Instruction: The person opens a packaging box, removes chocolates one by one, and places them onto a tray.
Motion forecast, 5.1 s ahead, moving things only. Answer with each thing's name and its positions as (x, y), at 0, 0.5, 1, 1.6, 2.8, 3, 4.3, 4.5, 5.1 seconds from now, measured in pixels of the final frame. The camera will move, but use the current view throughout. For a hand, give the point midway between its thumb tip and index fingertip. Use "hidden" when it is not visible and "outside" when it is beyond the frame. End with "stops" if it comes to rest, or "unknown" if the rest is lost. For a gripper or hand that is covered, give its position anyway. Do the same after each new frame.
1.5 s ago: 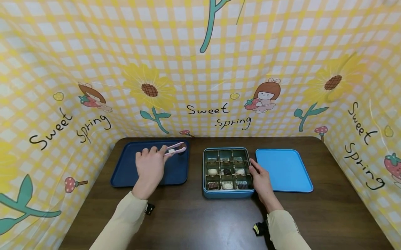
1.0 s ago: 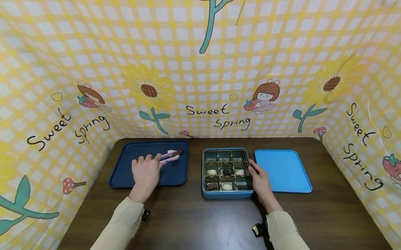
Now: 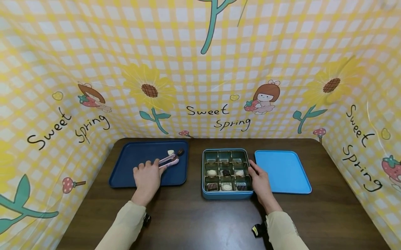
pink tongs: (165, 162) (164, 163) (167, 161) (184, 165) (209, 171) (209, 171) (208, 171) (207, 170) (202, 163)
white oval chocolate: (212, 173) (212, 173) (212, 173) (212, 173) (212, 173) (212, 173) (214, 172) (214, 172) (210, 164)
left hand: (156, 163) (153, 163) (157, 162) (176, 165) (195, 169) (195, 170) (194, 170) (193, 169) (190, 163)

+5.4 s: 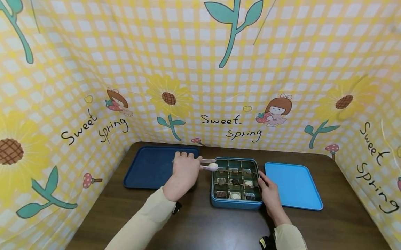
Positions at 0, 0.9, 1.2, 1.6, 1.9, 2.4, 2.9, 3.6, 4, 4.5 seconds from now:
pink tongs: (205, 165) (174, 160) (169, 161) (166, 162) (169, 164) (169, 165) (168, 165) (173, 160) (187, 159) (218, 168)
white oval chocolate: (214, 165) (184, 160) (179, 160) (176, 161) (178, 163) stops
left hand: (195, 163) (166, 159) (161, 160) (159, 160) (160, 163) (161, 165) (160, 164) (165, 160) (178, 160) (208, 168)

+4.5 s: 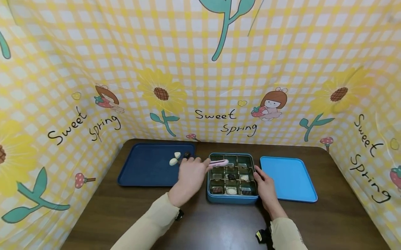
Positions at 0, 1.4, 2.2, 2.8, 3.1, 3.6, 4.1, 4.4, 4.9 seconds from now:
pink tongs: (213, 165) (228, 171) (233, 176) (232, 174) (229, 172) (223, 165) (213, 157) (203, 155) (186, 150)
dark square chocolate: (231, 176) (231, 176) (233, 175) (234, 174) (234, 171) (232, 163) (223, 155) (213, 152) (195, 145)
left hand: (203, 164) (213, 168) (217, 172) (217, 171) (216, 169) (213, 163) (204, 157) (194, 155) (177, 150)

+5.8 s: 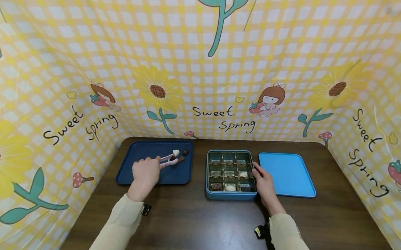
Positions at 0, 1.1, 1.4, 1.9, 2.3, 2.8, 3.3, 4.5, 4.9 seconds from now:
pink tongs: (164, 162) (166, 165) (167, 159) (182, 156) (208, 157) (233, 167) (242, 172) (236, 169) (236, 168)
left hand: (156, 162) (158, 166) (159, 159) (174, 157) (198, 159) (220, 167) (230, 170) (234, 173) (235, 173)

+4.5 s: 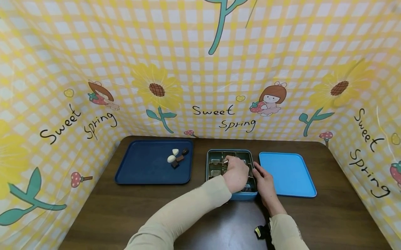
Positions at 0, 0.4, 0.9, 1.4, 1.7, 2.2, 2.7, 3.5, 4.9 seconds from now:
pink tongs: (236, 169) (237, 168) (243, 170) (240, 166) (234, 161) (222, 158) (210, 155) (183, 155) (176, 166)
white oval chocolate: hidden hidden (247, 171) (245, 166) (241, 162) (231, 158) (220, 154) (193, 152) (184, 164)
left hand: (234, 173) (235, 172) (230, 173) (228, 165) (221, 161) (212, 158) (200, 156) (174, 157) (167, 167)

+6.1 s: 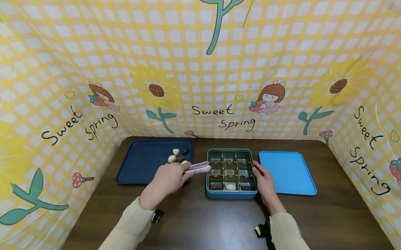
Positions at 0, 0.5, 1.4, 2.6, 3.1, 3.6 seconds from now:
pink tongs: (195, 169) (204, 179) (214, 184) (214, 184) (211, 181) (210, 174)
brown ridged chocolate: (216, 185) (216, 185) (216, 185) (218, 184) (217, 180) (219, 174)
left hand: (185, 171) (194, 180) (197, 186) (197, 184) (196, 183) (199, 175)

